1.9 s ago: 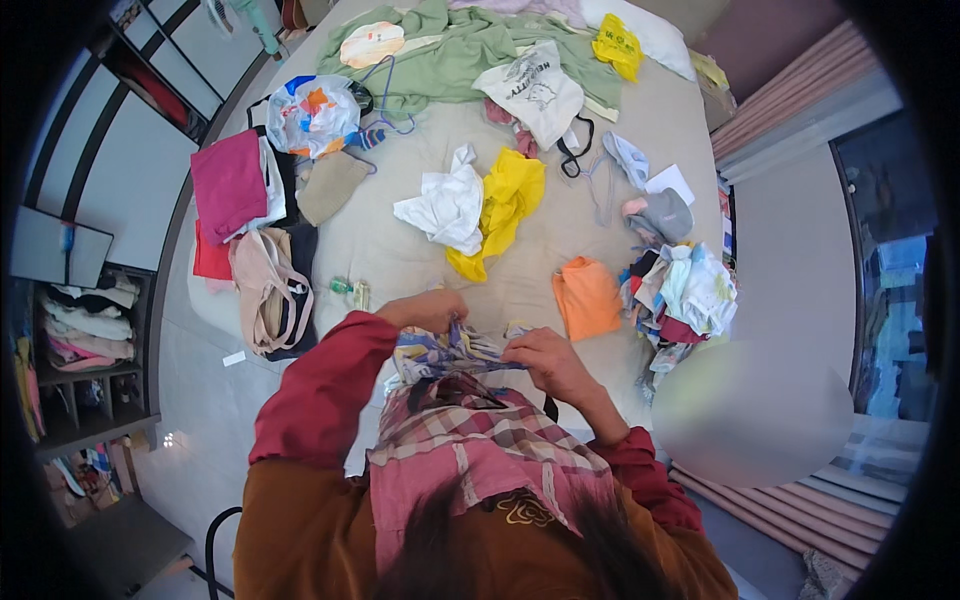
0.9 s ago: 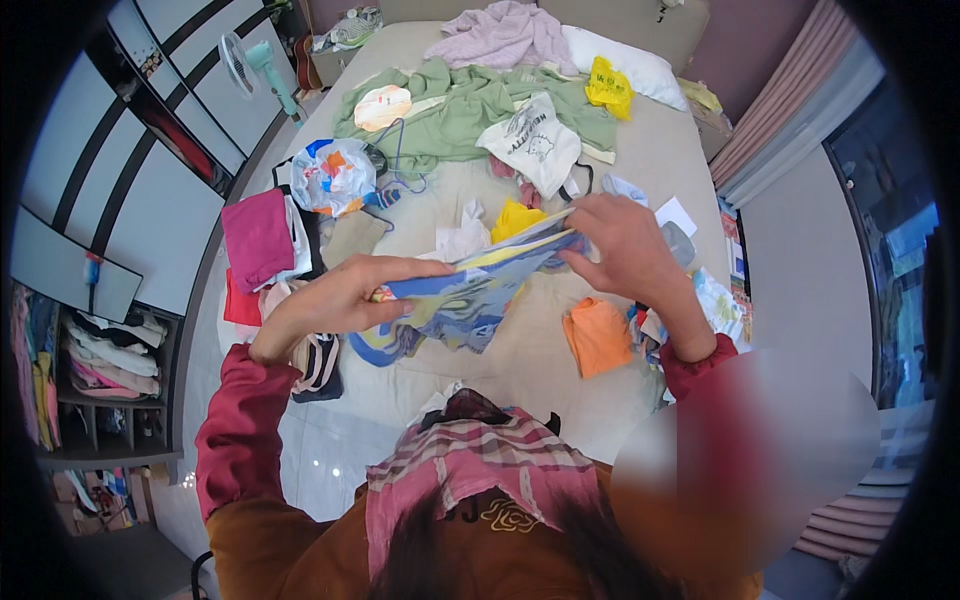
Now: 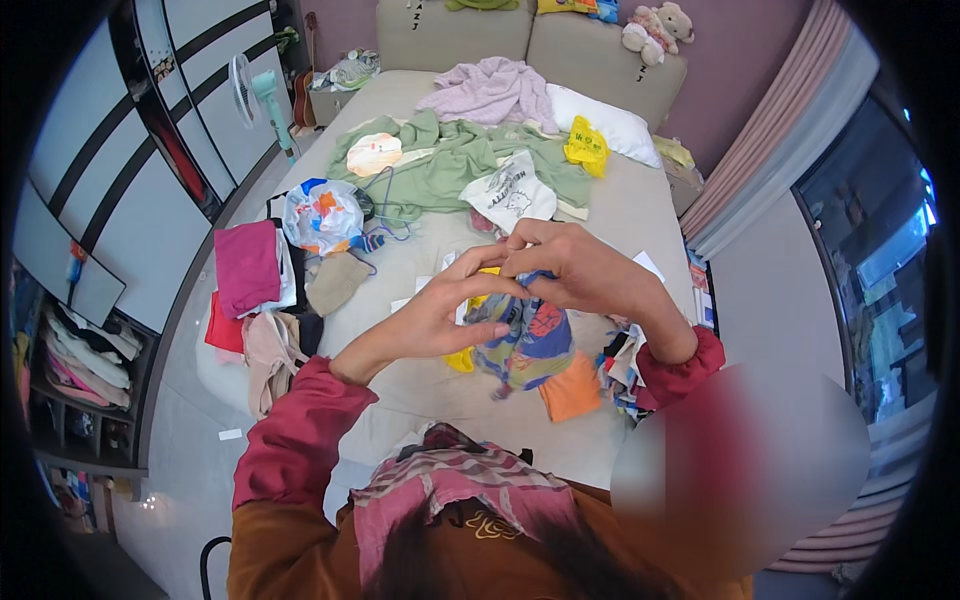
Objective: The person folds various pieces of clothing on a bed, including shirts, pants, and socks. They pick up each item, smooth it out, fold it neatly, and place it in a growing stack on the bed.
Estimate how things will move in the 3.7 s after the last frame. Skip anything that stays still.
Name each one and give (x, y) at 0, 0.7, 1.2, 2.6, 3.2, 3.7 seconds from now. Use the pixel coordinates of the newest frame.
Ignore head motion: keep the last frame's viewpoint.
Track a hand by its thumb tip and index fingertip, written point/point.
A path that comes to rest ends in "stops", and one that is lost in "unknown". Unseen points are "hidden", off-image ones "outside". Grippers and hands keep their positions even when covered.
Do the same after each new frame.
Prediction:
blue cartoon-print garment: (523, 333) (524, 334) (520, 317) (465, 278) (451, 311) (468, 289)
left hand: (501, 335)/(519, 297) (509, 334)/(520, 309) (442, 330)/(441, 312) (461, 221)/(474, 231) (460, 269)/(477, 251) (421, 283)/(425, 269)
right hand: (537, 283)/(512, 276) (563, 284)/(531, 269) (605, 264)/(586, 251) (479, 230)/(485, 215) (483, 271)/(488, 199) (480, 264)/(474, 243)

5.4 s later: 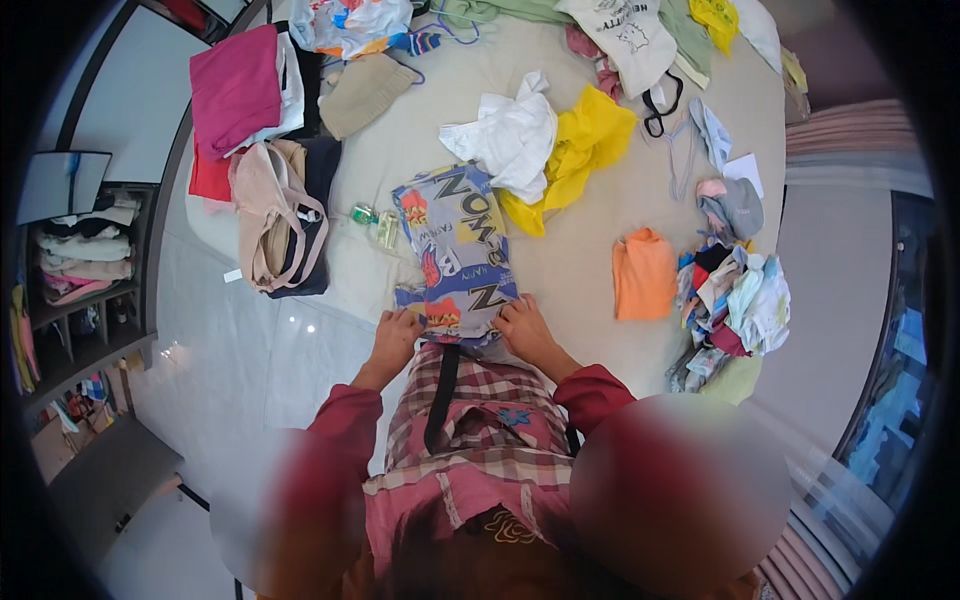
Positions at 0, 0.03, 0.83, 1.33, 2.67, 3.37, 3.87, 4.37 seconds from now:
blue cartoon-print garment: (454, 252) (455, 252) (456, 241) (444, 210) (781, 309) stops
white shorts: (506, 136) (506, 136) (506, 136) (506, 136) (506, 136) (506, 138) (506, 49) outside
left hand: (416, 334)/(419, 332) (416, 331)/(418, 330) (454, 301)/(464, 282) (398, 235)/(400, 241) (512, 284)/(517, 279) (466, 150)/(461, 127) outside unknown
right hand: (505, 332)/(499, 325) (504, 332)/(499, 325) (504, 326)/(501, 318) (481, 174)/(485, 175) (807, 337)/(808, 320) (600, 246)/(601, 225) (555, 51)/(548, 29) unknown

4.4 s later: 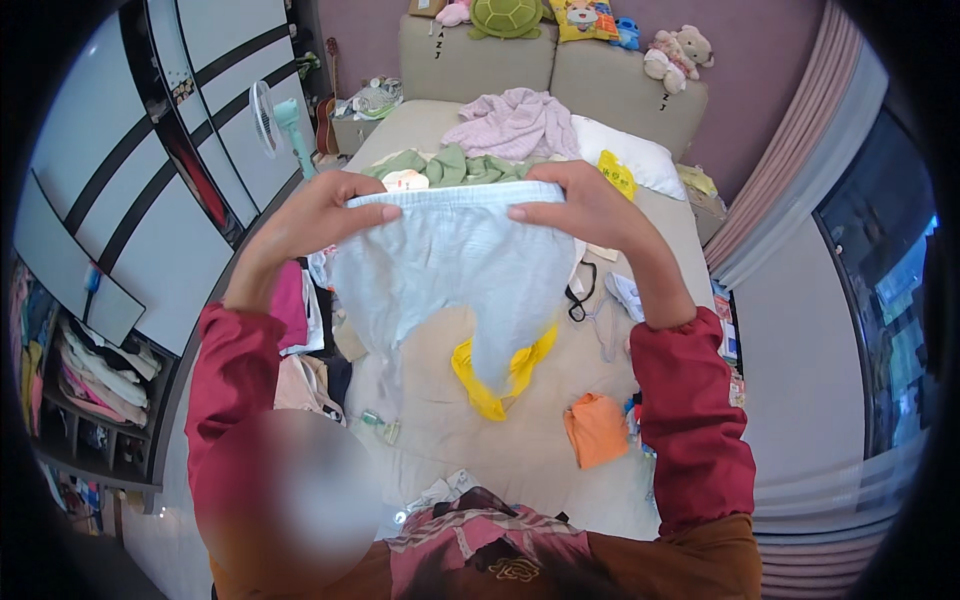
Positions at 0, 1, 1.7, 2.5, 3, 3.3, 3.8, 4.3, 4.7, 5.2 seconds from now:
white shorts: (453, 267) (469, 293) (459, 397) (550, 375) (537, 383) (547, 375) (555, 455) (541, 435) (524, 443) (552, 450)
left hand: (400, 212)/(390, 218) (440, 224)/(466, 208) (440, 301)/(460, 291) (519, 360)/(523, 357) (496, 338)/(503, 353) (501, 335)/(512, 344) (523, 407)/(530, 412) (485, 438)/(480, 437) (502, 458)/(490, 423) (526, 481)/(534, 462)
right hand: (520, 216)/(530, 204) (544, 224)/(516, 211) (476, 461)/(450, 429) (549, 362)/(528, 353) (579, 368)/(560, 360) (560, 376)/(554, 359) (581, 443)/(570, 436) (569, 423)/(570, 413) (538, 429)/(540, 425) (570, 469)/(574, 458)

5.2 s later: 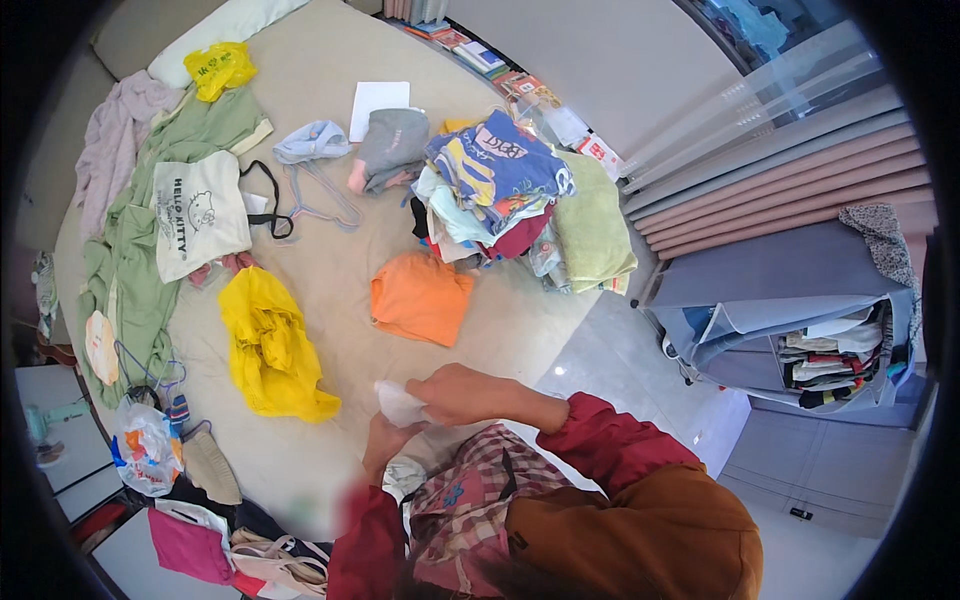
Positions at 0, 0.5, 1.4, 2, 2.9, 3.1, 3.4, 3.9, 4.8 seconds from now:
white shorts: (399, 403) (379, 375) (381, 355) stops
large yellow plastic bag: (273, 343) (273, 343) (273, 343) (266, 361) (253, 221) stops
white bag with orange and blue print: (147, 449) (147, 449) (147, 449) (147, 449) (147, 449) (149, 447) (227, 368) (202, 391) (202, 391)
beige knit hat: (210, 466) (210, 466) (210, 466) (210, 466) (210, 466) (210, 466) (210, 466) (211, 458) (249, 515)
left hand: (425, 426)/(410, 398) (398, 412)/(390, 389) (415, 415)/(411, 410) (268, 414)/(249, 410) (199, 436)/(183, 440) (179, 439)/(160, 444) (242, 383)/(237, 371) (222, 467)/(197, 475) (254, 528)/(251, 517)
right hand: (432, 412)/(424, 395) (397, 350)/(390, 333) (366, 303)/(352, 286) (272, 305)/(233, 277) (309, 367)/(283, 346) (312, 372)/(283, 350) (321, 363)/(295, 344) (357, 368)/(342, 358) (404, 477)/(379, 478)

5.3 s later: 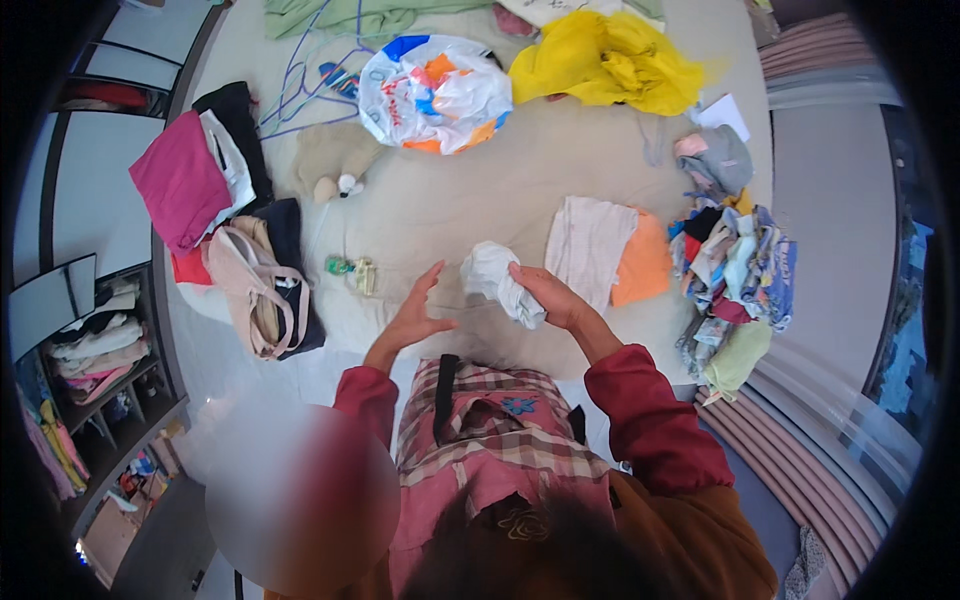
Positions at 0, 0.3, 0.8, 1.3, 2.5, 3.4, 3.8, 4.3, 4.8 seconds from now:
pale blue underwear: (501, 282) (529, 263) (474, 254) (471, 234) (464, 128) (475, 261) (469, 198) (483, 226) (446, 259)
left hand: (454, 317)/(442, 264) (484, 258)/(489, 237) (391, 246)/(397, 244) (424, 285)/(434, 270) (278, 140)/(295, 118) (328, 253)/(329, 242) (382, 171)/(393, 167) (456, 193)/(449, 165) (414, 210)/(419, 165)
right hand: (510, 266)/(493, 283) (548, 264)/(533, 244) (597, 245)/(591, 227) (487, 272)/(480, 265) (647, 159)/(649, 145) (617, 274)/(624, 259) (560, 179)/(563, 173) (487, 213)/(464, 170) (486, 254)/(466, 210)

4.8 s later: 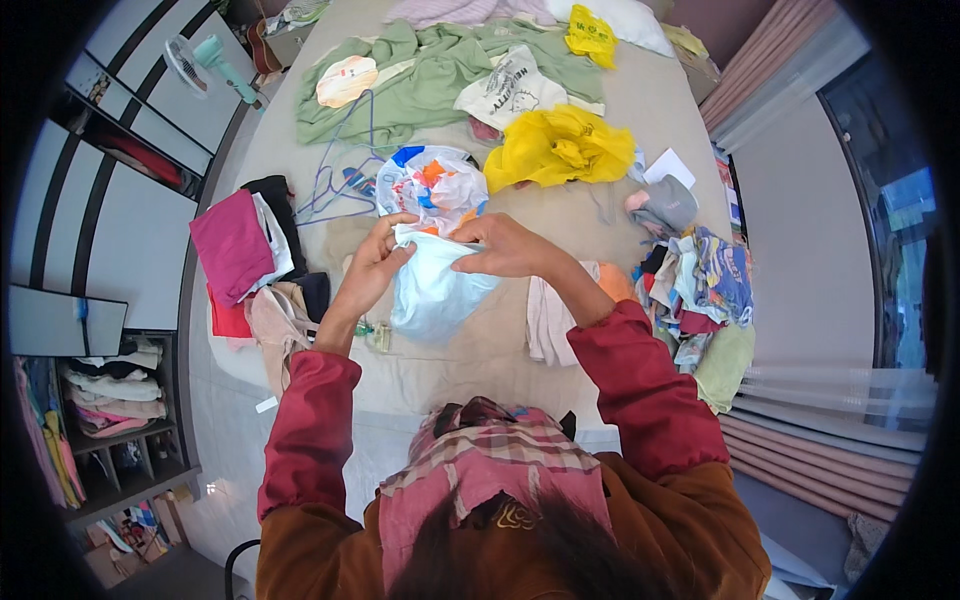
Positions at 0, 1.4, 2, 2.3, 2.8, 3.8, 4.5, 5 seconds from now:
large yellow plastic bag: (559, 147) (559, 147) (559, 147) (566, 146) (479, 288) (487, 277) stops
white bag with orange and blue print: (432, 184) (432, 184) (431, 233) (445, 247) (387, 224) (442, 298) (410, 329) (423, 324)
pale blue underwear: (437, 285) (225, 246) stops
left hand: (415, 249)/(417, 224) (313, 285)/(314, 278) (417, 282)/(413, 264) (420, 308)/(414, 280) (364, 284)/(360, 269) (362, 339)/(359, 328) (412, 349)/(404, 330) (396, 363)/(382, 322)
right hand: (461, 275)/(447, 251) (474, 236)/(500, 230) (489, 276)/(481, 267) (546, 175)/(547, 178) (533, 332)/(534, 325) (516, 285)/(512, 270) (465, 331)/(456, 318) (432, 310)/(421, 311)

